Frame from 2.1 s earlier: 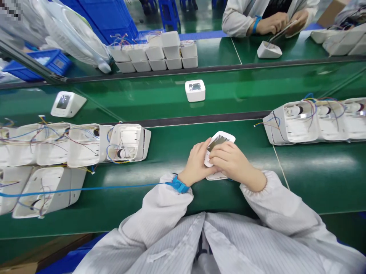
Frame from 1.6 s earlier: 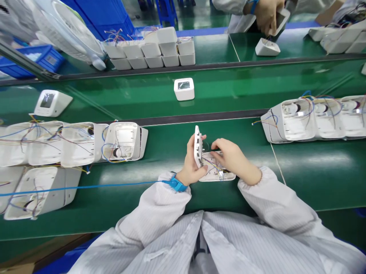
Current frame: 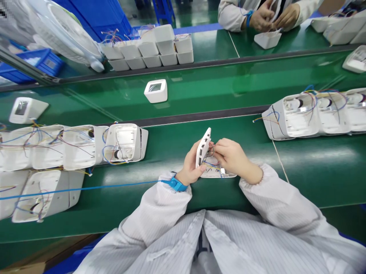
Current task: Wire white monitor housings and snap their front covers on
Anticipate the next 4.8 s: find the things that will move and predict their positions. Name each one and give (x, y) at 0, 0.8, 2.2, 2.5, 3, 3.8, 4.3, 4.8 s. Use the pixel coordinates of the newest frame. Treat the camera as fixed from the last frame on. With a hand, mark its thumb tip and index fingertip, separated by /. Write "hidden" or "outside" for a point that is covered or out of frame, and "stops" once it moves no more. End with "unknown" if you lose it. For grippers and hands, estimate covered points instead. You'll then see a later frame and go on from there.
white front cover with display: (203, 148) (210, 151) (212, 148) (223, 159) (224, 162) (219, 153) (216, 156) (218, 158)
white monitor housing with wires: (218, 167) (218, 167) (218, 167) (226, 170) (224, 168) (219, 159) (212, 147) (213, 149)
left hand: (206, 168)/(208, 142) (213, 172)/(213, 141) (218, 167)/(211, 138) (222, 176)/(226, 148) (226, 185)/(226, 150) (221, 166)/(217, 141) (209, 151)/(210, 142) (211, 154)/(212, 145)
right hand: (213, 151)/(213, 156) (216, 153)/(215, 157) (219, 154)/(218, 155) (224, 153)/(219, 154) (214, 145)/(212, 146) (217, 137)/(218, 127) (217, 142)/(214, 132) (217, 142)/(217, 139)

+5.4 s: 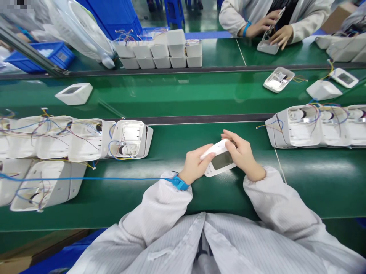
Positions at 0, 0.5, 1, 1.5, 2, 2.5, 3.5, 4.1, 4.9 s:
white front cover with display: (220, 160) (219, 156) (210, 138) (212, 153) (213, 154) (211, 142) (140, 73) stops
white monitor housing with wires: (217, 149) (217, 146) (211, 142) (212, 146) (212, 147) (212, 145) (143, 83) stops
white monitor housing with wires: (278, 79) (278, 79) (278, 79) (278, 79) (278, 79) (278, 79) (211, 92) (189, 160) (123, 136)
left hand: (213, 152)/(214, 145) (211, 149)/(213, 145) (196, 137)/(199, 133) (214, 158)/(196, 133) (214, 155)/(202, 142) (212, 150)/(203, 133) (207, 146)/(204, 135) (200, 171)/(192, 149) (135, 142)/(124, 131)
right hand: (225, 142)/(222, 133) (219, 145)/(220, 142) (214, 151)/(211, 141) (217, 160)/(214, 145) (215, 158)/(211, 145) (230, 133)/(227, 139) (216, 106)/(219, 108) (219, 153)/(219, 154) (210, 150)/(211, 153)

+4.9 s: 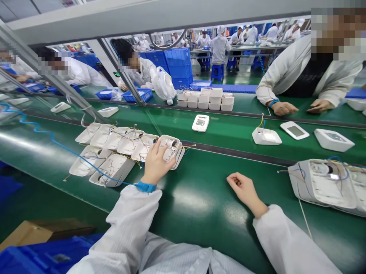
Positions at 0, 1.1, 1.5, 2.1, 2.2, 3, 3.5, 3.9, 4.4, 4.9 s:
white monitor housing with wires: (266, 136) (266, 136) (235, 131) (228, 154) (227, 165) (229, 185) (225, 183) (227, 186) (229, 185) (233, 184)
white front cover with display: (295, 130) (295, 130) (295, 130) (295, 130) (295, 130) (295, 130) (227, 123) (222, 133) (222, 123) (244, 147)
left hand: (173, 157)/(169, 147) (221, 170)/(226, 166) (225, 169)/(228, 167) (211, 156)/(214, 154) (212, 157)/(215, 155) (229, 175)/(230, 173) stops
right hand: (228, 179)/(228, 182) (230, 177)/(229, 180) (231, 144)/(235, 135) (241, 166)/(240, 168) (242, 176)/(243, 180) (239, 146)/(241, 141) (236, 135)/(237, 132) (240, 144)/(243, 136) (236, 134)/(237, 134) (261, 158)/(254, 162)

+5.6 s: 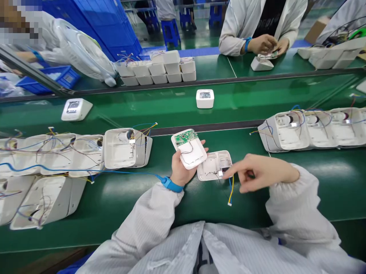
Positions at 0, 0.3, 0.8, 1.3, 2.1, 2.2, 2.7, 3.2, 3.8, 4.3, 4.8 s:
white front cover with display: (189, 148) (191, 149) (194, 152) (189, 152) (200, 157) (199, 157) (199, 157) (198, 158) (201, 160) (201, 152) (198, 151)
left hand: (181, 146)/(198, 139) (194, 158)/(204, 146) (201, 163)/(208, 149) (197, 164)/(206, 147) (206, 169)/(208, 154) (205, 170)/(208, 153) (206, 170)/(210, 154) (206, 171)/(212, 157) (206, 170)/(213, 159) (186, 154)/(200, 145) (208, 170)/(201, 142)
right hand: (237, 189)/(221, 179) (215, 181)/(206, 178) (214, 160)/(207, 159) (215, 153)/(213, 156) (209, 158)/(214, 163) (209, 157)/(214, 162) (210, 158)/(214, 162) (210, 159)/(214, 143) (211, 160)/(212, 146) (216, 159)/(214, 165) (220, 150)/(217, 142)

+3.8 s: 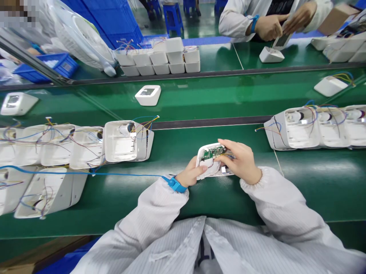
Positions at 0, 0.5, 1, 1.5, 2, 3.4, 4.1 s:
white front cover with display: (211, 159) (214, 148) (206, 147) (207, 154) (209, 155) (204, 150) (208, 151)
left hand: (210, 167)/(217, 156) (189, 150)/(204, 141) (211, 167)/(205, 138) (218, 182)/(211, 145) (217, 178)/(212, 144) (206, 173)/(210, 146) (211, 172)/(214, 144)
right hand: (214, 157)/(217, 142) (220, 155)/(218, 162) (224, 146)/(221, 138) (220, 157)/(220, 159) (225, 157)/(224, 160) (213, 155)/(211, 156) (214, 156)/(214, 159)

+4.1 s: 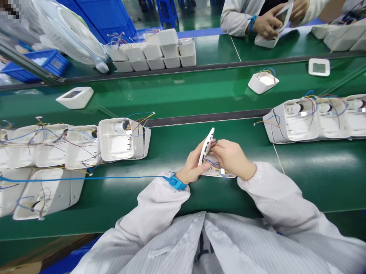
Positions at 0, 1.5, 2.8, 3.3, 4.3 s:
white monitor housing with wires: (218, 166) (218, 166) (212, 149) (211, 153) (203, 146)
white front cover with display: (206, 147) (215, 155) (217, 159) (220, 162) (216, 153)
left hand: (209, 167)/(212, 140) (219, 175)/(219, 143) (210, 150)/(211, 141) (215, 158)/(216, 149) (206, 147)/(208, 141)
right hand: (212, 151)/(212, 155) (219, 153)/(218, 155) (220, 143)/(218, 137) (221, 143)/(221, 144) (223, 138)/(218, 134)

